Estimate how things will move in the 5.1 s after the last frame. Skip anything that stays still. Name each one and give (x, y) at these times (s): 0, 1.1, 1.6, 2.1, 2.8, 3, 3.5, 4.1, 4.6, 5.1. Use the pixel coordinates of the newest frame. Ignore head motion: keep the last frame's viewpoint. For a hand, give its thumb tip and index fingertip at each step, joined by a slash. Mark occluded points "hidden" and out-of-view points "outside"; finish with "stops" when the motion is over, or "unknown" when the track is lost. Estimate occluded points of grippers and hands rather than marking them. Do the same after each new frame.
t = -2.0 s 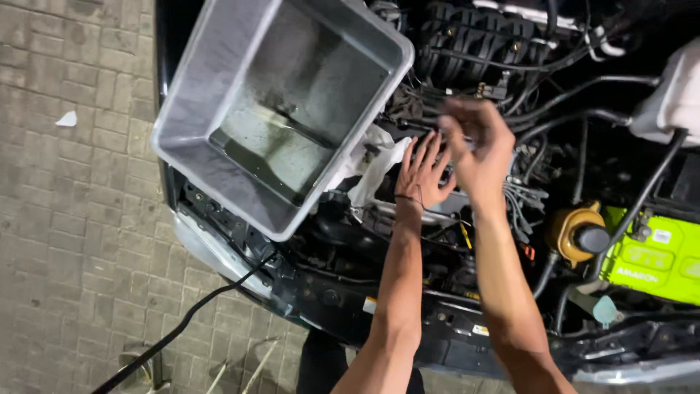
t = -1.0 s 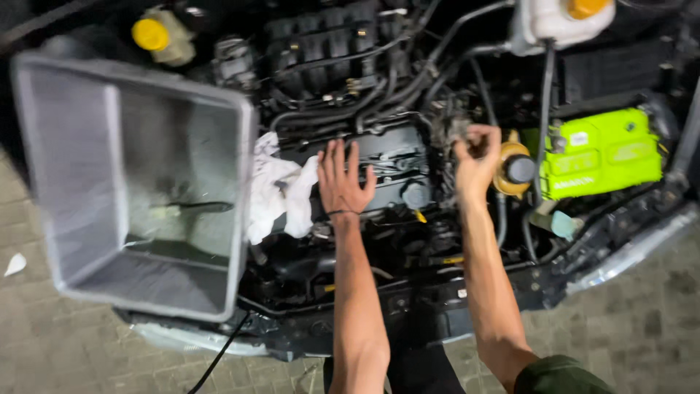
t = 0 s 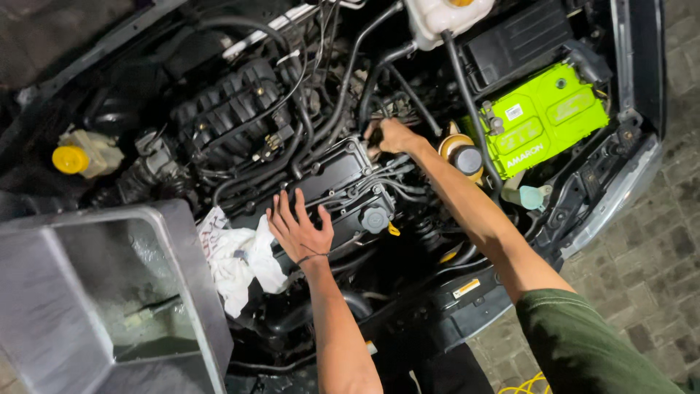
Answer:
dark dirty rag: (374, 136) (370, 132) (365, 140) (371, 148) (364, 137) (364, 138) (370, 141) (367, 140) (371, 151) (369, 133)
right hand: (368, 151)/(365, 137) (376, 137)/(368, 115) (353, 145)/(357, 144) (376, 159)/(378, 160) (375, 162)/(378, 162) (374, 157)/(375, 158) (378, 144)/(372, 135) (368, 145)/(376, 137) (371, 152)/(381, 154) (365, 143)/(370, 137)

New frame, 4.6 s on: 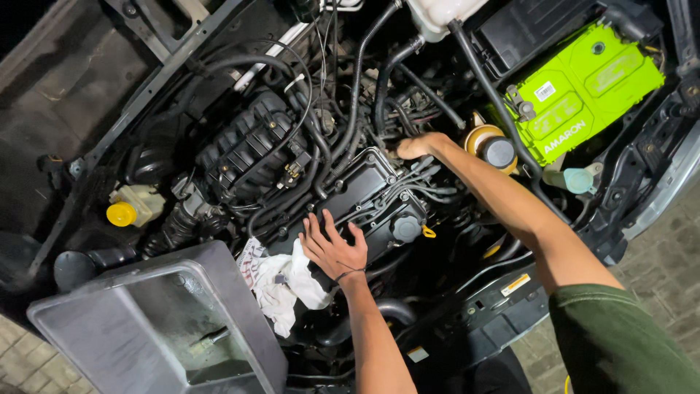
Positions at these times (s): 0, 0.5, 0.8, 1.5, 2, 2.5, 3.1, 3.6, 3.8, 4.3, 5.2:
dark dirty rag: (394, 151) (389, 135) (388, 149) (392, 148) (398, 146) (390, 144) (391, 143) (379, 137) (382, 133) (379, 145) (350, 149)
right hand: (394, 153)/(404, 151) (385, 146)/(390, 139) (380, 151)/(380, 147) (392, 153)/(384, 156) (406, 136)/(410, 131) (387, 144)/(392, 144) (392, 151)/(398, 148) (380, 146)/(386, 149) (384, 154)/(395, 155) (380, 132)/(380, 146) (353, 139)/(355, 138)

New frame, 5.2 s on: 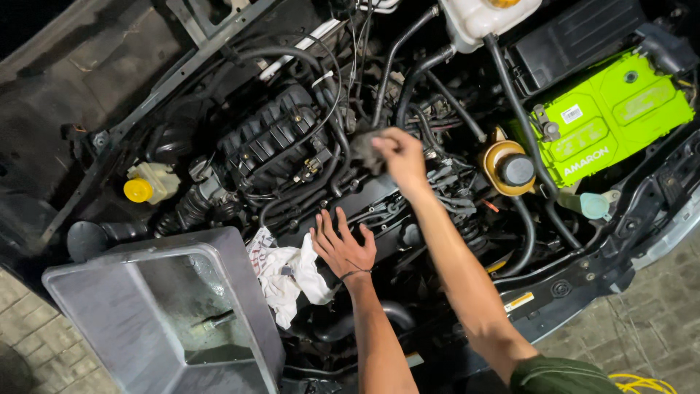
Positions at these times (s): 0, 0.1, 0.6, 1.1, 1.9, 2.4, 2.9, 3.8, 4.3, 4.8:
dark dirty rag: (370, 151) (398, 147) (408, 141) (406, 143) (402, 147) (415, 132) (402, 144) (403, 142) (403, 142) hidden
right hand: (373, 142)/(375, 141) (419, 138)/(422, 126) (392, 118)/(394, 139) (386, 116)/(391, 135) (382, 137)/(397, 150) (405, 127)/(414, 143) (394, 141)/(397, 146) (385, 127)/(406, 152) (393, 140)/(407, 147) (380, 140)/(401, 149)

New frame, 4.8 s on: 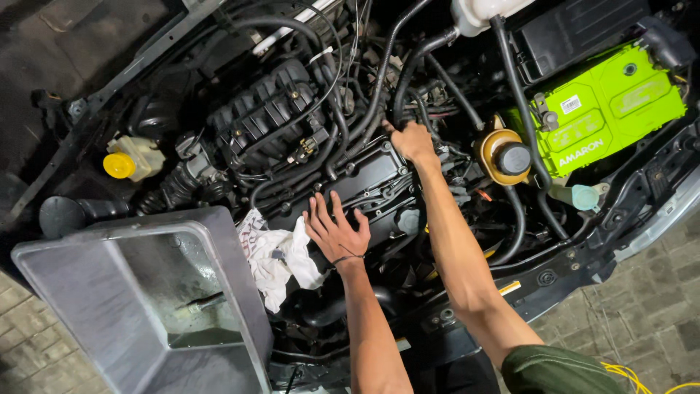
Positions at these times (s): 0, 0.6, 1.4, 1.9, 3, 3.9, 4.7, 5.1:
dark dirty rag: hidden hidden (411, 106) (348, 106) (405, 134) (404, 124) (410, 137) (409, 123)
right hand: (379, 123)/(399, 133) (388, 125)/(403, 134) (413, 107)/(413, 114) (333, 129)/(341, 118) (400, 131)/(398, 141) (400, 131)/(397, 135) (395, 142)/(409, 142) (403, 129)/(397, 137)

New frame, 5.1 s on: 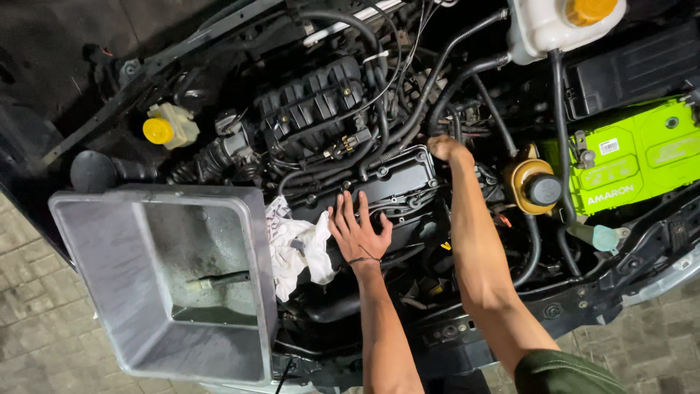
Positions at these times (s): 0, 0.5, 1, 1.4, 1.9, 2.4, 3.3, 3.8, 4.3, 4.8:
dark dirty rag: (436, 138) (444, 148) (458, 136) (395, 38) (333, 69) (329, 69) (326, 68) (397, 142) (406, 164) (414, 170)
left hand: (380, 214)/(362, 192) (381, 214)/(364, 192) (381, 213)/(364, 190) (381, 210)/(362, 188) (381, 211)/(364, 188) (382, 211)/(364, 189) (382, 213)/(363, 190) (377, 212)/(360, 190) (375, 216)/(358, 198) (338, 239)/(319, 234)
right hand: (430, 143)/(422, 150) (432, 150)/(442, 152) (455, 139)/(456, 137) (374, 72)/(361, 57) (317, 95)/(321, 92) (310, 106)/(308, 84) (314, 99)/(323, 87) (422, 120)/(419, 129) (389, 199)/(398, 179) (410, 197)/(415, 192)

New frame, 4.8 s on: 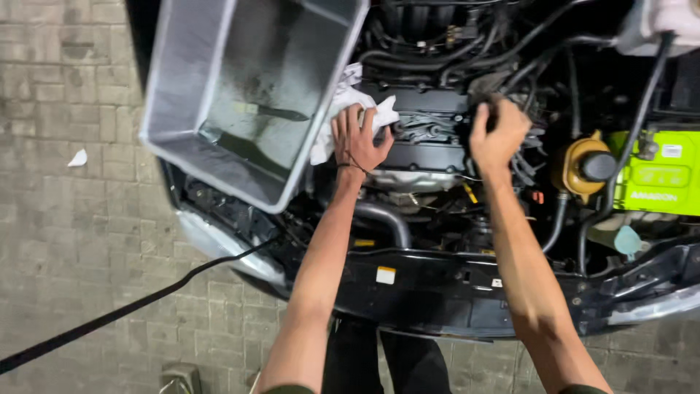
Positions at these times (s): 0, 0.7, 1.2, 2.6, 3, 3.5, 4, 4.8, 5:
gray plastic tub: (254, 82) (254, 82) (254, 82) (254, 82) (245, 68) (246, 71) (244, 71) (249, 72) (249, 69)
black-handled paintbrush: (271, 112) (255, 115) (278, 148) (291, 11) outside outside outside outside (324, 7)
left hand: (386, 129)/(374, 113) (371, 135)/(359, 130) (375, 139)/(362, 129) (376, 142)/(361, 131) (377, 150)/(361, 132) (378, 149)/(362, 132) stops
right hand: (482, 104)/(488, 101) (273, 106)/(275, 113) (253, 116)/(273, 131) (287, 7)/outside outside outside outside (313, 15)/(324, 15) (306, 18)/(320, 6)

